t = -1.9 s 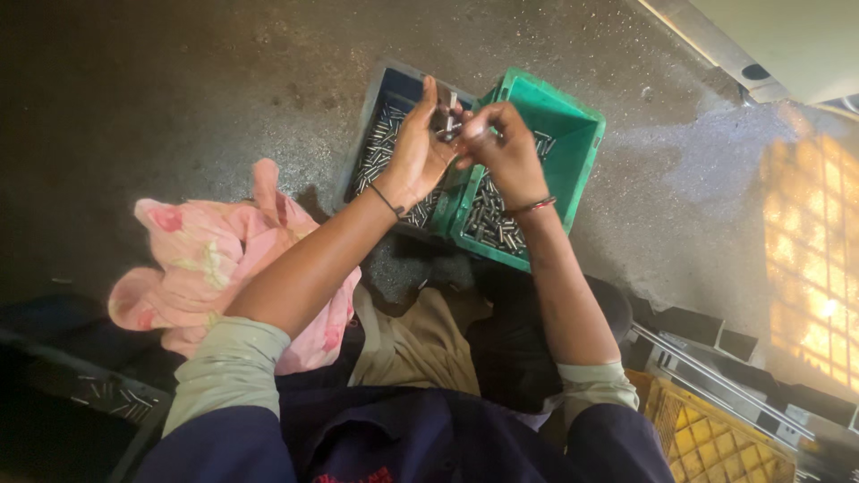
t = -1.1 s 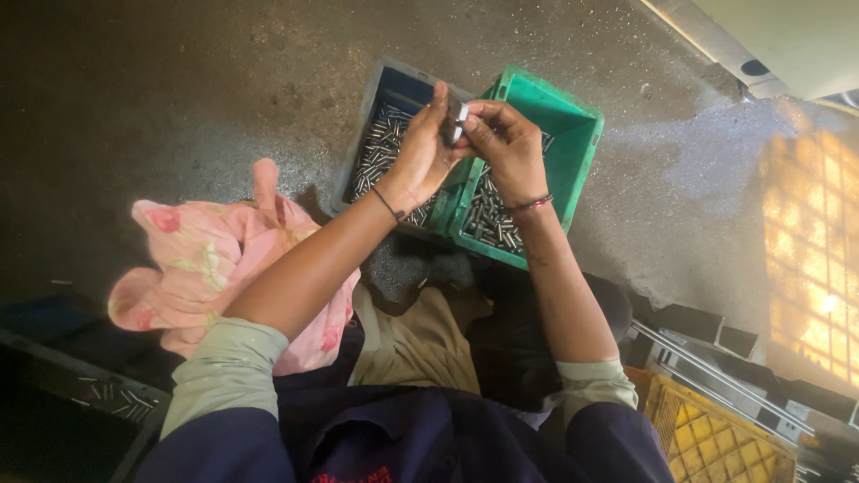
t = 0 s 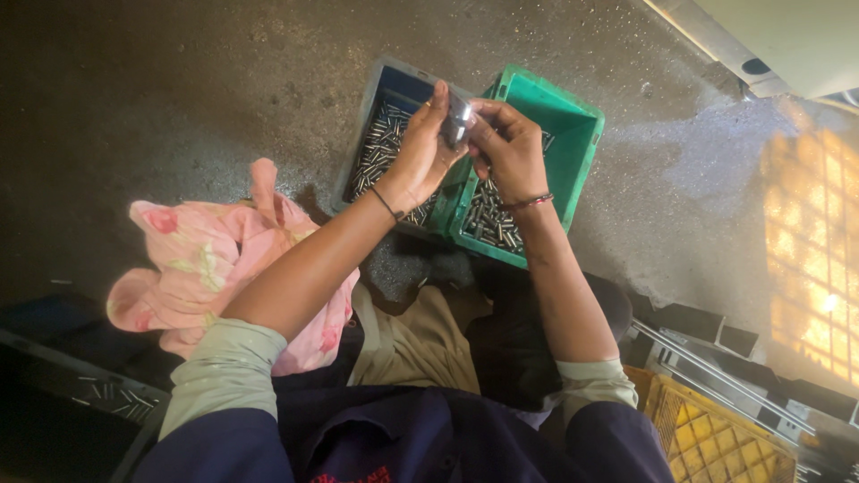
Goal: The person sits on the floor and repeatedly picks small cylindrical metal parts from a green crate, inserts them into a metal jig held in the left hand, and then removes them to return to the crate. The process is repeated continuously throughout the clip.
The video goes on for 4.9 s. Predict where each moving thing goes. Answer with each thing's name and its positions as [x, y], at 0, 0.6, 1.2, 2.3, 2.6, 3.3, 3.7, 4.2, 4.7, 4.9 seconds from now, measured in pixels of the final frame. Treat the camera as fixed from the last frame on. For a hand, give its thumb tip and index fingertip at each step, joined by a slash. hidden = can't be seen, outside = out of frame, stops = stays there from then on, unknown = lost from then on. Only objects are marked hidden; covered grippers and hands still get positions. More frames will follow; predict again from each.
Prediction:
slotted metal jig block: [456, 119] [454, 118] [451, 115] [450, 109] [460, 117] [446, 108] [454, 119] [458, 116] [412, 89] [425, 92]
left hand: [434, 91]/[472, 109] [430, 88]/[467, 96] [426, 87]/[460, 102] [427, 80]/[464, 99] [438, 88]/[468, 111] [429, 81]/[470, 94] [438, 87]/[473, 107] [440, 85]/[467, 109] [386, 72]/[409, 89] [403, 76]/[418, 96]
right hand: [469, 120]/[464, 111] [440, 146]/[458, 126] [473, 119]/[466, 109] [489, 116]/[478, 108] [472, 118]/[467, 111] [487, 111]/[481, 112] [470, 124]/[466, 116] [484, 112]/[467, 121] [512, 105]/[507, 98] [502, 122]/[513, 109]

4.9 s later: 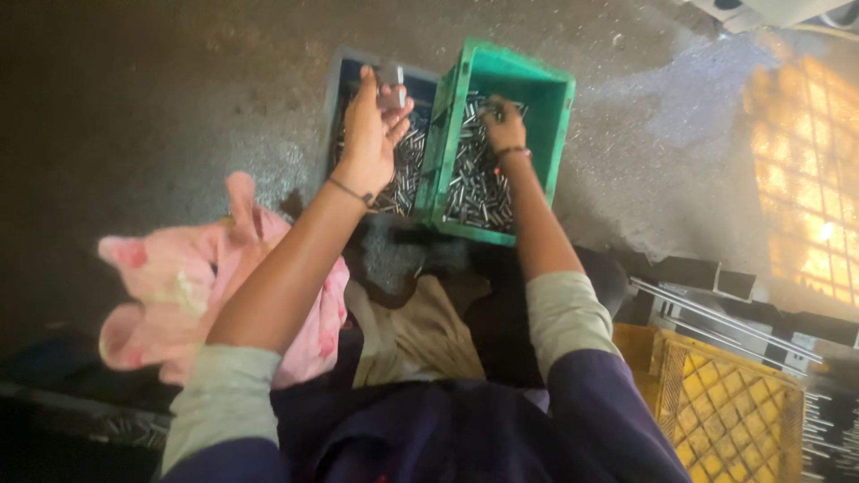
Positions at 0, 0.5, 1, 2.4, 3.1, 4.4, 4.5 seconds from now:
slotted metal jig block: [391, 87] [407, 94] [409, 99] [407, 86] [401, 89] [421, 110] [410, 107]
handful of small cylindrical metal pins: hidden hidden hidden [505, 126] [400, 131] [413, 145] [409, 141]
left hand: [365, 74]/[385, 92] [386, 74]/[403, 98] [390, 80]/[405, 104] [380, 81]/[401, 99] [377, 90]/[403, 95] [393, 86]/[434, 115] [385, 84]/[416, 110]
right hand: [480, 106]/[491, 92] [454, 138]/[479, 111] [440, 171]/[451, 135] [532, 101]/[519, 101] [432, 85]/[417, 84] [452, 104]/[436, 105] [470, 95]/[452, 112]

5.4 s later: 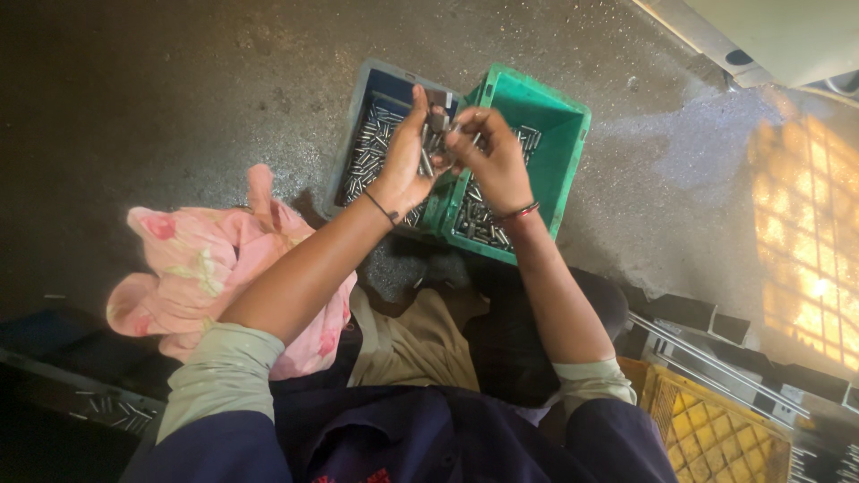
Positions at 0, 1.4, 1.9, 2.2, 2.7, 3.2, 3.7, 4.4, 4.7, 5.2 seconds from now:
slotted metal jig block: [439, 110] [435, 114] [451, 121] [426, 109] [425, 104] [439, 113] [444, 118] [437, 117] [446, 124] [406, 97]
handful of small cylindrical metal pins: [431, 148] [428, 149] [437, 153] [425, 144] [422, 144] [433, 146] [435, 149] [432, 147] [435, 153] [410, 133]
left hand: [416, 88]/[440, 120] [412, 92]/[436, 122] [430, 94]/[454, 124] [402, 87]/[426, 115] [402, 92]/[430, 113] [416, 94]/[446, 117] [420, 96]/[448, 113] [418, 96]/[449, 121] [425, 97]/[454, 118] [378, 75]/[409, 94]
right hand: [451, 138]/[458, 123] [446, 148]/[443, 138] [465, 126]/[461, 118] [459, 135]/[456, 131] [440, 152]/[445, 133] [472, 115]/[455, 114] [470, 114]/[455, 116] [465, 130]/[463, 115] [461, 129]/[459, 118] [432, 150]/[435, 128]

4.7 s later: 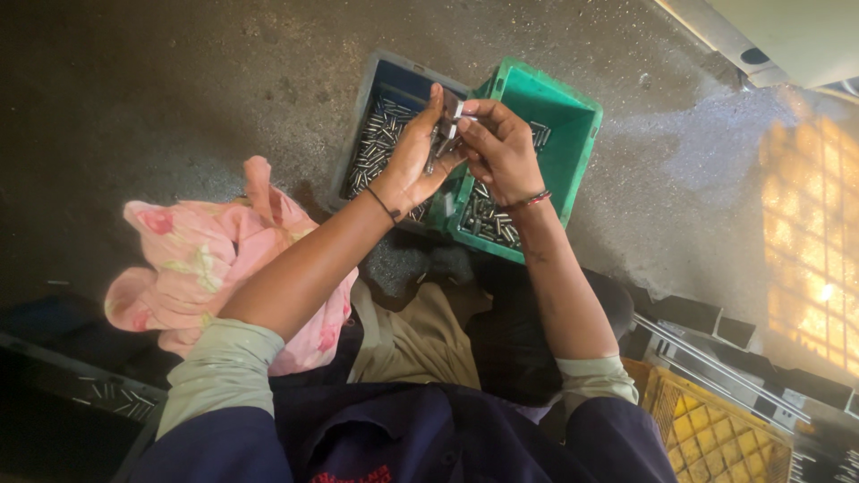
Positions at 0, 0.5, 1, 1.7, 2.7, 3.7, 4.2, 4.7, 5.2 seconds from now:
slotted metal jig block: [451, 117] [410, 89] [428, 100] [451, 114] [438, 109] [446, 112] [448, 116] [441, 110] [437, 108]
handful of small cylindrical metal pins: [439, 146] [414, 125] [429, 128] [438, 141] [438, 133] [438, 135] [443, 142] [439, 134] [436, 135]
left hand: [430, 89]/[460, 111] [382, 65]/[414, 85] [406, 79]/[441, 101] [430, 87]/[448, 109] [416, 83]/[449, 107] [421, 83]/[459, 102] [428, 86]/[463, 111] [415, 81]/[447, 100] [415, 82]/[469, 93]
right hand: [467, 122]/[465, 111] [436, 143]/[440, 121] [474, 126]/[456, 105] [465, 121]/[466, 107] [471, 130]/[477, 115] [455, 128]/[461, 114] [471, 117]/[461, 112] [499, 103]/[477, 113] [459, 127]/[464, 116]

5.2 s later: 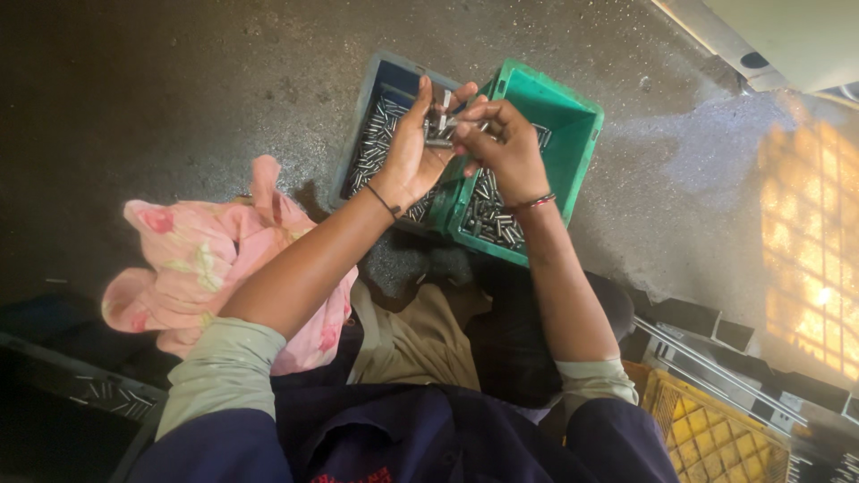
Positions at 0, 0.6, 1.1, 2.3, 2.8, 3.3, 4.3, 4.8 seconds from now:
slotted metal jig block: [440, 109] [443, 110] [452, 115] [454, 122] [453, 118] [455, 121] [442, 113] [441, 113]
left hand: [419, 82]/[472, 93] [426, 81]/[476, 94] [429, 85]/[478, 98] [437, 85]/[488, 102] [434, 86]/[470, 97] [435, 87]/[474, 94] [424, 83]/[467, 97] [429, 80]/[476, 96]
right hand: [462, 127]/[467, 117] [493, 105]/[476, 112] [444, 145]/[454, 121] [476, 114]/[465, 114] [465, 136]/[467, 119] [472, 127]/[466, 126] [455, 146]/[455, 129] [467, 126]/[465, 126]

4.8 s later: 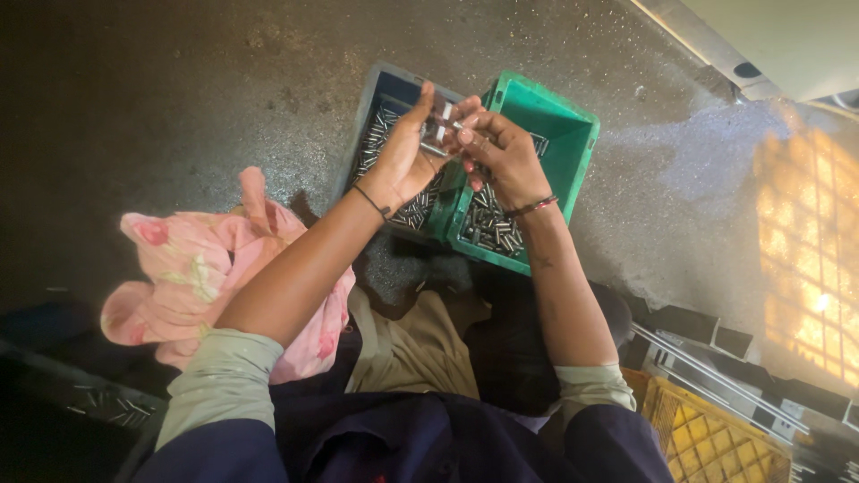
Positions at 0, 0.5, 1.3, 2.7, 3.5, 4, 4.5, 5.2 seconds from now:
slotted metal jig block: [439, 119] [446, 128] [450, 131] [441, 118] [445, 104] [441, 120] [449, 124] [425, 96]
left hand: [427, 87]/[474, 103] [433, 93]/[472, 117] [432, 97]/[470, 113] [420, 83]/[445, 106] [418, 86]/[466, 101] [425, 88]/[457, 118] [433, 92]/[476, 121] [404, 73]/[425, 98]
right hand: [465, 132]/[463, 132] [461, 130]/[457, 123] [437, 172]/[446, 138] [482, 127]/[480, 107] [447, 140]/[450, 129] [473, 127]/[462, 117] [464, 132]/[460, 121] [514, 122]/[519, 114]

